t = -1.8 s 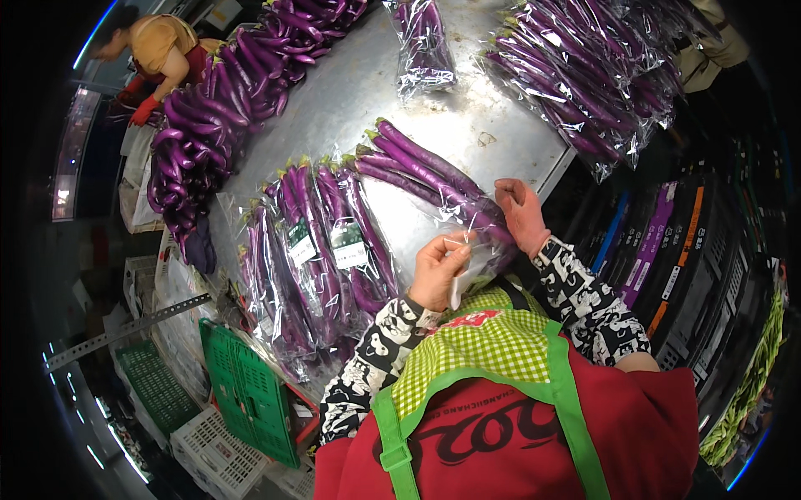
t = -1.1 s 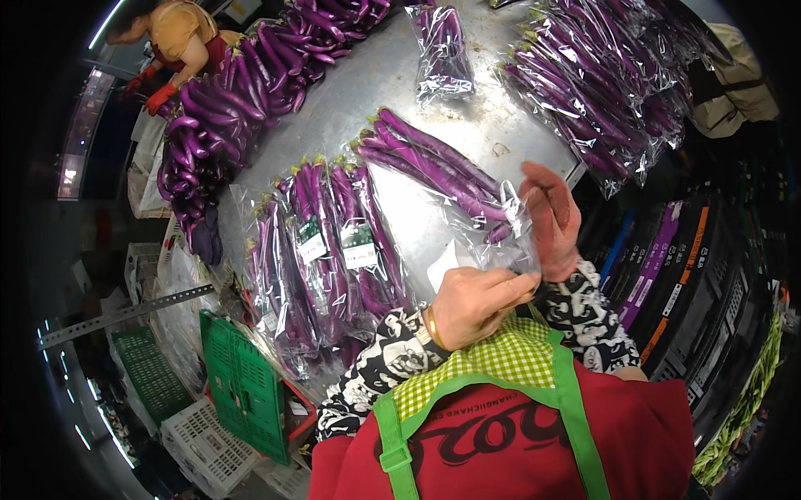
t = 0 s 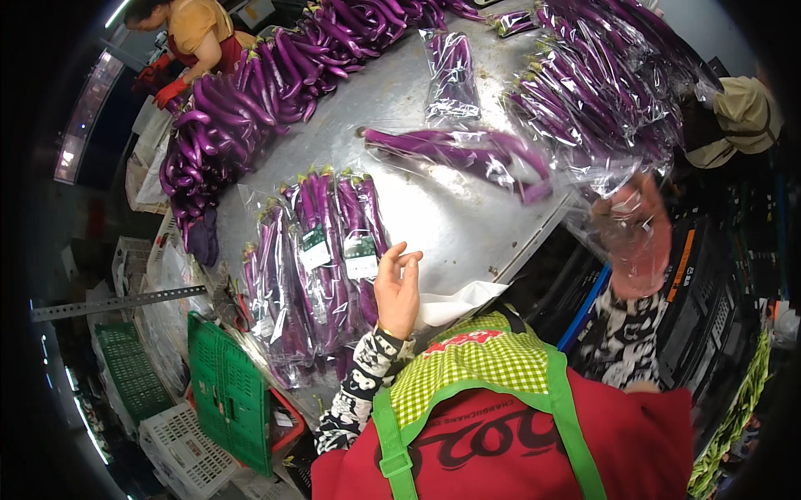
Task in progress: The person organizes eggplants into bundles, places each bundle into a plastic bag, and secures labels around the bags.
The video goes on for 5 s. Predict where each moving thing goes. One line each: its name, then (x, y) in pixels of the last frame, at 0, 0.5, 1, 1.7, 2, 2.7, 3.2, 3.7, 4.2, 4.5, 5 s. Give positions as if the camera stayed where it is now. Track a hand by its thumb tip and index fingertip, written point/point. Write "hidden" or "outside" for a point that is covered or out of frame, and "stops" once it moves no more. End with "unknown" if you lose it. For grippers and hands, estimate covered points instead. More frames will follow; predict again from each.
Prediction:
clear bag of long purple eggplants: (476, 156) (494, 216) (513, 215) (466, 227) (474, 227) (487, 227) (483, 228) (461, 221) stops
white label backing strip: (457, 302) (474, 278) (493, 265) (454, 280) (449, 308) hidden hidden (507, 314) (507, 310) stops
left hand: (410, 258)/(404, 243) (474, 218)/(458, 214) (498, 205)/(492, 213) (438, 218)/(435, 232) (448, 264)/(442, 273) (557, 347)/(538, 328) (560, 339)/(547, 332) (575, 351)/(557, 331) (568, 339)/(559, 326) (570, 340)/(564, 318) (559, 334)/(560, 323)
right hand: (649, 191)/(630, 179) (612, 280)/(622, 261) (624, 291)/(612, 292) (609, 278)/(599, 276) (608, 297)/(592, 287) (594, 350)/(576, 293) (598, 355)/(575, 309) (594, 360)/(577, 314) (587, 323)/(578, 296) (599, 343)/(585, 311) (578, 287)/(575, 272)

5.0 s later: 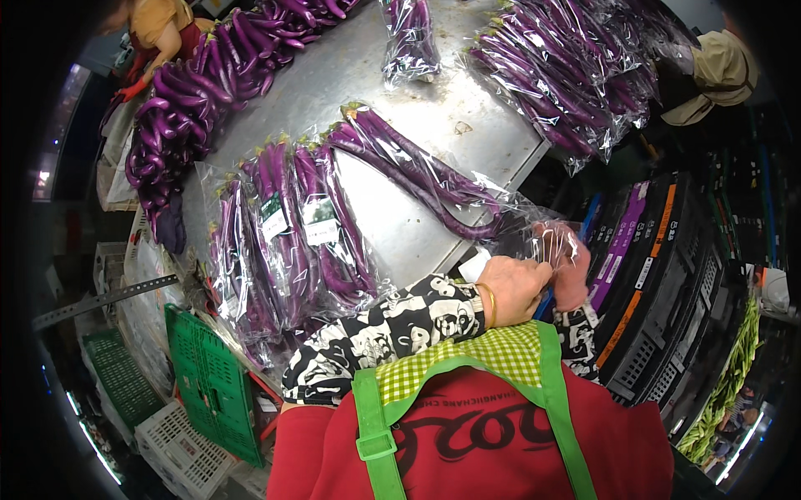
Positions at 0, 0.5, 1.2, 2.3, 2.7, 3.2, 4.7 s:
clear bag of long purple eggplants: (419, 175) (420, 176) (419, 176) (431, 177) (423, 171) (424, 152) (427, 148)
white label backing strip: (473, 265) (471, 262) (469, 262) (423, 262) (430, 252) (450, 229) (436, 206)
left hand: (536, 293)/(536, 280) (534, 285)/(536, 273) (528, 290)/(534, 276) (388, 199)/(386, 209) (392, 184)/(393, 189) (409, 161)/(401, 165) (390, 138)/(381, 141)
right hand: (552, 241)/(548, 226) (526, 259)/(524, 231) (522, 251)/(524, 220) (510, 221)/(506, 213) (530, 241)/(494, 220) (515, 211)/(517, 214) (511, 192)/(512, 180)

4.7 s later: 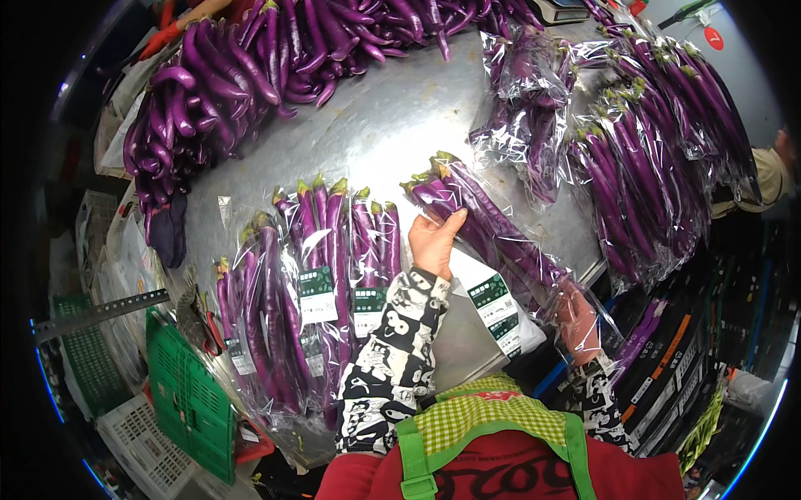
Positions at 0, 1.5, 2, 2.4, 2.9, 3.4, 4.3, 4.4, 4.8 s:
clear bag of long purple eggplants: (494, 235) (498, 239) (495, 235) (489, 226) (511, 226) (520, 241) (498, 273) stops
white label backing strip: (491, 302) (490, 304) (490, 306) (492, 319) (519, 328) (518, 343) (489, 337) (485, 338) (492, 336)
left hand: (461, 213)/(448, 211) (445, 212)/(435, 214) (444, 213)/(437, 217) (474, 240)/(451, 224) (526, 256)/(509, 231) (536, 287)/(529, 256) (486, 260)/(489, 260) (486, 262)/(488, 262) (483, 245)/(482, 258)
right hand: (560, 302)/(561, 287) (549, 304)/(555, 284) (556, 297)/(563, 266) (550, 287)/(557, 258) (562, 291)/(557, 279) (544, 341)/(537, 322) (525, 353)/(521, 338) (535, 360)/(530, 345) (548, 351)/(554, 324)

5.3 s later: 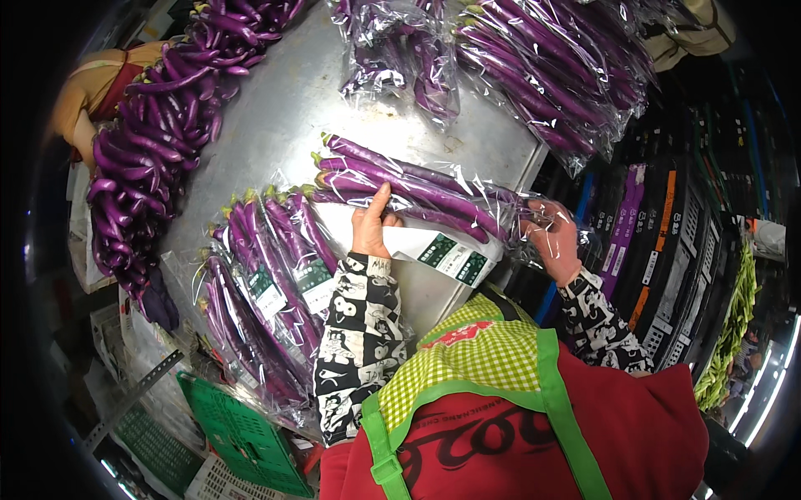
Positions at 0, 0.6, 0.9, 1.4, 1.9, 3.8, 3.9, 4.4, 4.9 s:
clear bag of long purple eggplants: (425, 194) (417, 201) (413, 195) (431, 202) (423, 195) (406, 201) (415, 194) (416, 191) (446, 207)
single long purple eggplant: hidden hidden hidden hidden (571, 241) outside outside hidden hidden
left hand: (387, 188)/(383, 199) (390, 182)/(387, 182) (389, 180)/(385, 180) (372, 177)/(378, 176) (359, 176)/(366, 174) (376, 197)/(381, 202) (378, 195)/(384, 199) (373, 188)/(381, 191) (361, 165)/(387, 164)
right hand: (524, 225)/(533, 207) (505, 250)/(493, 236) (473, 259)/(476, 226) (533, 246)/(530, 234) (650, 247)/(641, 247) outside outside (447, 221)/(437, 152) (485, 233)/(468, 238)

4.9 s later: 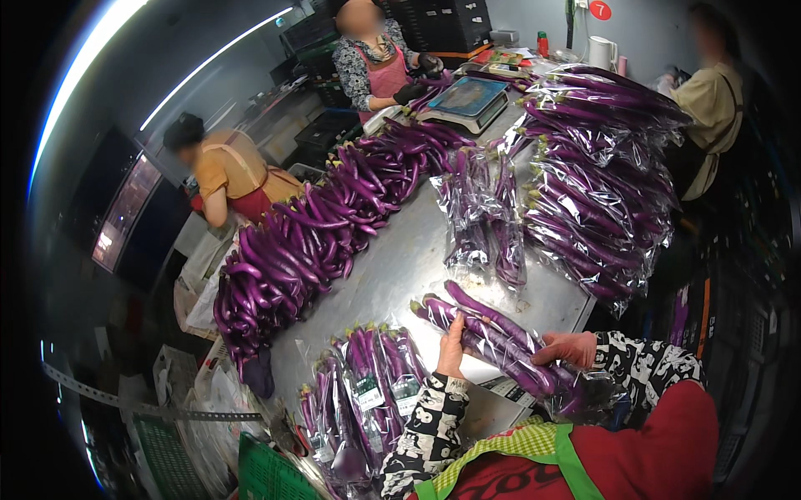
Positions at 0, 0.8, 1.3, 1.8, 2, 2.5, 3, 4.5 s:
clear bag of long purple eggplants: (511, 347) (384, 165) (380, 181) (380, 181) (380, 181) (380, 181) (380, 181) hidden
white label backing strip: (507, 389) (516, 391) (515, 391) (510, 388) (511, 390) (510, 388) (516, 403) (516, 411)
clear bag of curved purple eggplants: (507, 237) (507, 237) (507, 237) (507, 237) (507, 237) (511, 237) (519, 283) (476, 351)
left hand: (456, 316)/(474, 318) (482, 349)/(488, 353) (477, 349)/(483, 354) (470, 350)/(475, 352) (472, 354)/(476, 356) (471, 352)/(474, 354) (483, 365)/(486, 373) (493, 429)/(502, 389)
right hand: (535, 364)/(526, 370) (412, 179)/(395, 169) (450, 275)/(451, 266) (514, 256)/(529, 251) (523, 241)/(522, 258) (507, 259)/(518, 255) (546, 307)/(546, 299) (527, 415)/(523, 409)

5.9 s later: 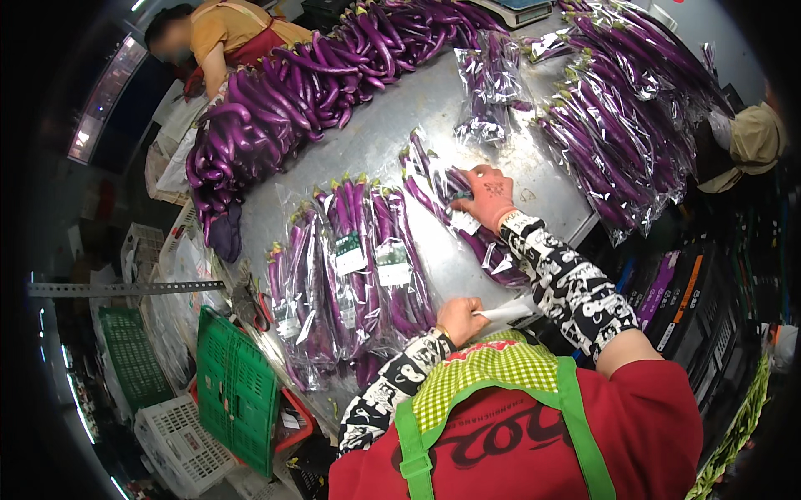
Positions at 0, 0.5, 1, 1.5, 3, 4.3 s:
white label backing strip: (507, 312) (532, 310) (504, 301) (460, 311) (485, 316) (502, 312)
clear bag of curved purple eggplants: (461, 212) (464, 208) (462, 193) stops
green and white label sticker: (464, 219) (463, 198) (461, 173) (462, 185) stops
left hand: (487, 317)/(477, 317) (516, 316)/(510, 319) (486, 304)/(488, 298) (445, 310)/(445, 298) (320, 303)/(290, 279) (317, 277)/(288, 260)
right hand: (455, 207)/(470, 176) (462, 220)/(481, 193) (458, 189)/(467, 180) (468, 326)/(454, 301) (485, 328)/(480, 308) (501, 319)/(498, 305)

